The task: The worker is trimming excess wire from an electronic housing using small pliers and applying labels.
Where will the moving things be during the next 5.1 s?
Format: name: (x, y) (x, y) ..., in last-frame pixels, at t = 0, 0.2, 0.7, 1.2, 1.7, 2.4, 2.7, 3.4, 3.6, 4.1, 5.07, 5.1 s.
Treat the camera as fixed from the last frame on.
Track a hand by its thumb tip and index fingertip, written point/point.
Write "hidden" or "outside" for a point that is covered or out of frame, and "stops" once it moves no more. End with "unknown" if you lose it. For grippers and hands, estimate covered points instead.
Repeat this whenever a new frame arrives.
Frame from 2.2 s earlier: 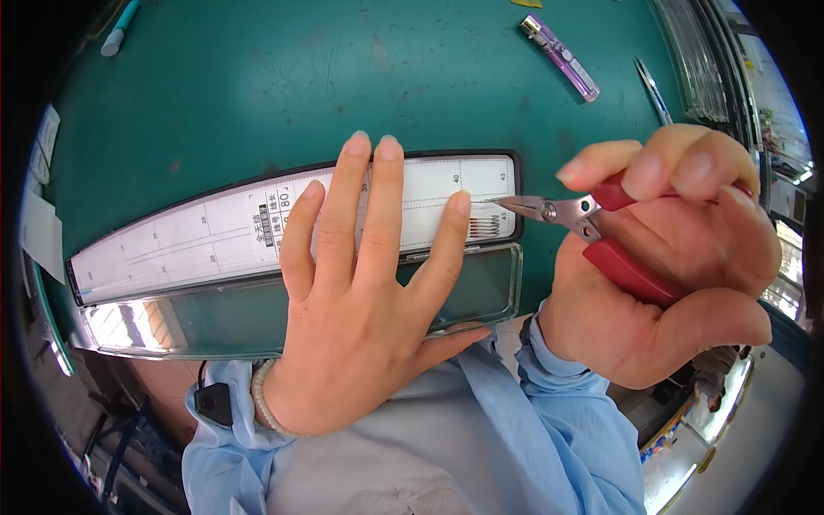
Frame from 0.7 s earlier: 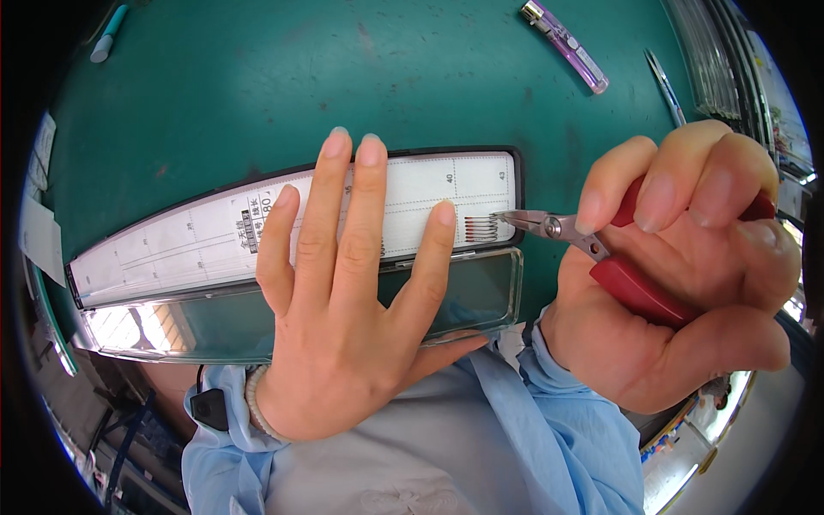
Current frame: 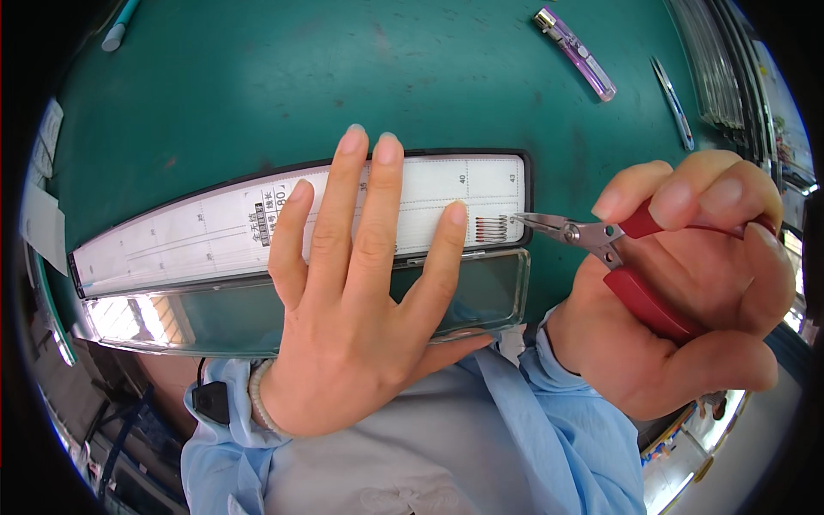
red-handled pliers: (613, 243) (606, 243) (614, 251) (644, 175) (664, 181) stops
thin fishing line with hooks: hidden hidden hidden hidden hidden hidden hidden hidden hidden (263, 268) (183, 358) (159, 327)
right hand: (762, 412)/(802, 236) (754, 419)/(799, 233) (751, 412)/(774, 257) (612, 155)/(653, 121) (702, 277)/(710, 275) (697, 255)/(700, 260) (698, 251)/(699, 257) unknown

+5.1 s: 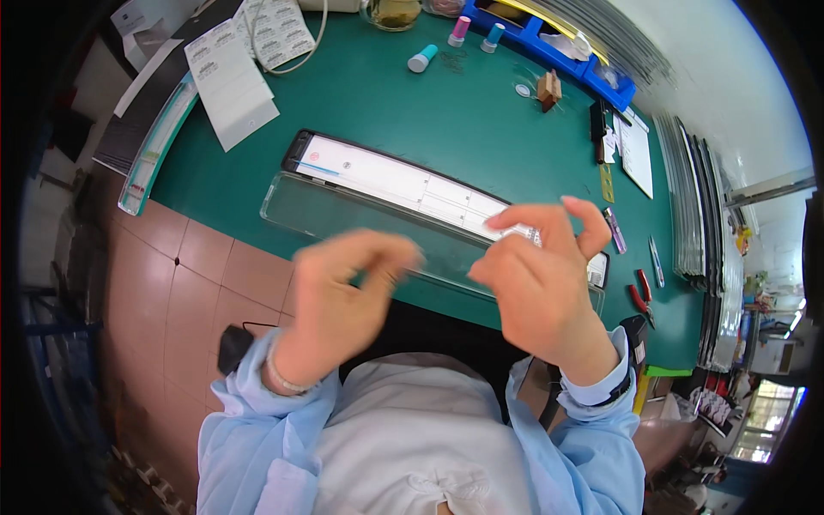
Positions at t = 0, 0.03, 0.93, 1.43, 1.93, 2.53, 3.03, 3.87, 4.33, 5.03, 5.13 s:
red-handled pliers: (642, 300) (642, 300) (642, 300) (642, 300) (642, 300) hidden hidden hidden (666, 283) (615, 258) (613, 263)
thin fishing line with hooks: (448, 273) (429, 250) (358, 233) (357, 233) (368, 227) (452, 198) (469, 205) (472, 240) (473, 240) (506, 235) (517, 232)
left hand: (386, 245)/(389, 236) (358, 228)/(358, 209) (342, 253)/(338, 248) (342, 254)/(338, 249) (326, 258)/(355, 222) (252, 215)/(281, 201) (238, 215)/(268, 192) (526, 306)/(547, 264) (535, 337)/(547, 262) (540, 346)/(548, 268) unknown
right hand: (493, 275)/(492, 275) (496, 265)/(494, 264) (384, 220)/(386, 226) (382, 217)/(389, 226) (388, 227)/(379, 212) (574, 195)/(576, 192) (585, 202)/(588, 199) (610, 270)/(632, 246) (659, 282)/(677, 256) (683, 301)/(660, 232) (686, 309)/(664, 239)

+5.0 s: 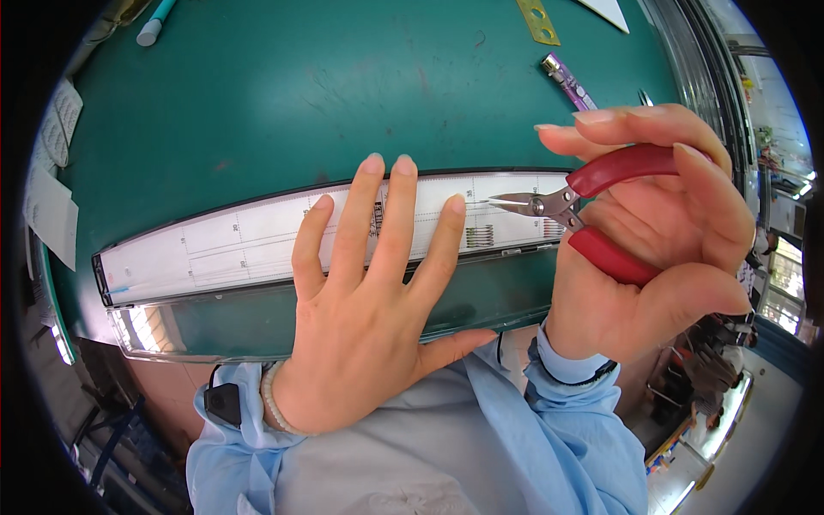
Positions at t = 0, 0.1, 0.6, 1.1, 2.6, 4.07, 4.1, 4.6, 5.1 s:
red-handled pliers: (575, 209) (577, 211) (579, 239) (575, 249) (549, 51) (641, 233) (630, 228) (612, 231) (620, 247)
thin fishing line with hooks: (290, 233) (290, 232) (291, 240) (297, 235) (280, 228) (338, 230) (338, 231) (369, 230) (385, 239)
right hand: (744, 338)/(705, 131) (743, 346)/(718, 155) (754, 401)/(735, 176) (733, 391)/(722, 217) (516, 53)/(497, 38) (759, 284)/(740, 216) (756, 300)/(739, 218) (745, 344)/(745, 200) (755, 353)/(733, 203)

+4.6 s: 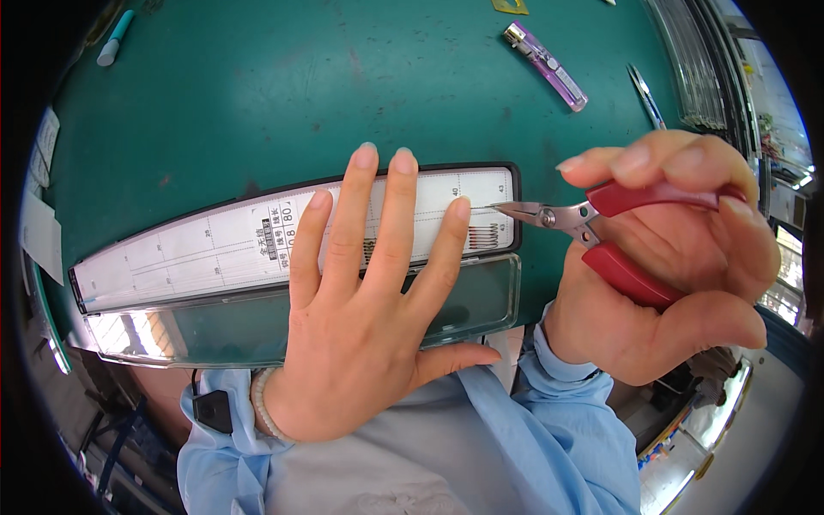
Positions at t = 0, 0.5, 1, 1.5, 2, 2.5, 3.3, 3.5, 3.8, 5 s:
red-handled pliers: (592, 223) (600, 245) (595, 249) (596, 245) (602, 256) (616, 203) (640, 188) stops
thin fishing line with hooks: (283, 236) (287, 249) (287, 249) (299, 246) (292, 258) hidden hidden hidden hidden hidden
right hand: (752, 375)/(770, 189) (764, 399)/(756, 193) (752, 396)/(765, 223) (750, 384)/(767, 232) (747, 408)/(767, 252) (557, 203)/(615, 151) (685, 259)/(689, 255) stops

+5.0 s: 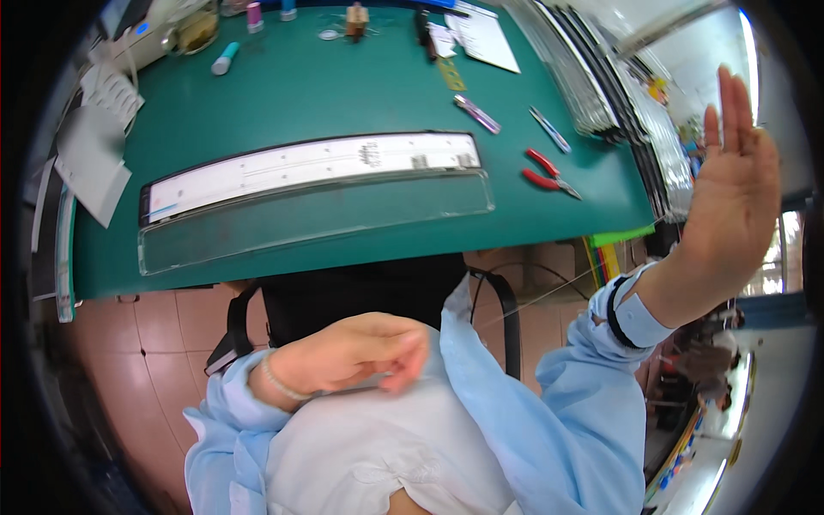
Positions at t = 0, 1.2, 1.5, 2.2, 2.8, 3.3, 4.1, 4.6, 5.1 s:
thin fishing line with hooks: (547, 294) (282, 234) (287, 209) (210, 238) (209, 241) (234, 194) (285, 171) (305, 195) (317, 193)
left hand: (416, 332)/(409, 378) (275, 236)/(296, 241) (145, 250)/(132, 236) (207, 264)/(197, 264) (206, 265)/(195, 265) (173, 273)/(183, 243) (142, 260)/(153, 249) (389, 225)/(394, 180) (417, 231)/(415, 179)
right hand: (769, 159)/(753, 123) (292, 228)/(290, 226) (307, 195)/(304, 196) (225, 222)/(233, 221) (226, 221)/(230, 221) (302, 139)/(281, 112) (408, 114)/(406, 110) (433, 174)/(439, 158) (500, 167)/(512, 125)

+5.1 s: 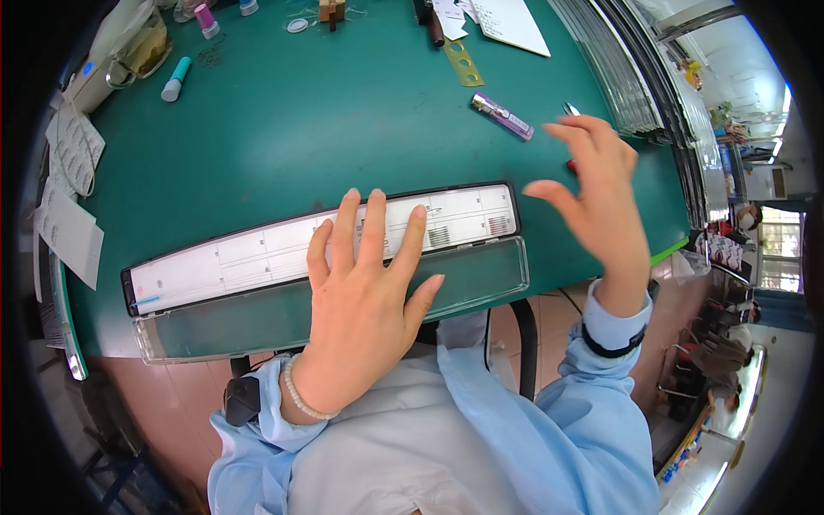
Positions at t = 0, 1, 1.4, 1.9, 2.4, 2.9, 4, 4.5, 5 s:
red-handled pliers: (573, 167) (536, 201) (499, 198) (515, 213) (512, 226) stops
thin fishing line with hooks: (296, 242) (301, 249) (301, 235) (309, 235) (312, 239) (312, 241) stops
left hand: (423, 279)/(419, 216) (452, 320)/(423, 218) (454, 326)/(418, 222) (457, 326)/(425, 227) (460, 325)/(430, 235) (459, 327)/(424, 236) (454, 326)/(424, 242) stops
right hand: (530, 189)/(549, 135) (663, 204)/(616, 153) (647, 247)/(539, 137) (670, 274)/(576, 133) (656, 271)/(564, 151) (654, 261)/(563, 151) (660, 257)/(566, 155) (650, 255)/(568, 155) (648, 257)/(560, 160)

